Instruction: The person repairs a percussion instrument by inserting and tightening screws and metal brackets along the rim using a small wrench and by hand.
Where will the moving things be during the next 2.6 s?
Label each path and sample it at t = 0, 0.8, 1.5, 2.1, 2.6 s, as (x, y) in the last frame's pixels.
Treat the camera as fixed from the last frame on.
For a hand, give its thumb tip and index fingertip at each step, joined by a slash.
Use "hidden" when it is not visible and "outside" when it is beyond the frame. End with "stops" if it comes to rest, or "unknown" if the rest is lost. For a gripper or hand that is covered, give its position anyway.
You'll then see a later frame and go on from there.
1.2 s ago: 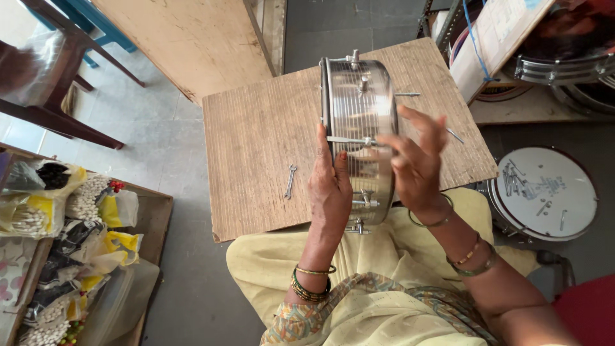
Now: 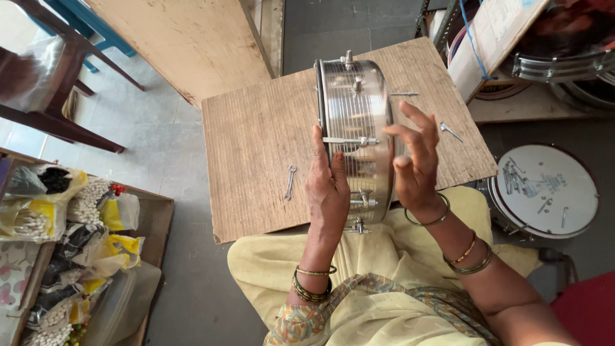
left hand: (337, 154)/(312, 126) (342, 154)/(317, 127) (345, 154)/(320, 128) stops
right hand: (400, 154)/(382, 129) (372, 148)/(379, 133) stops

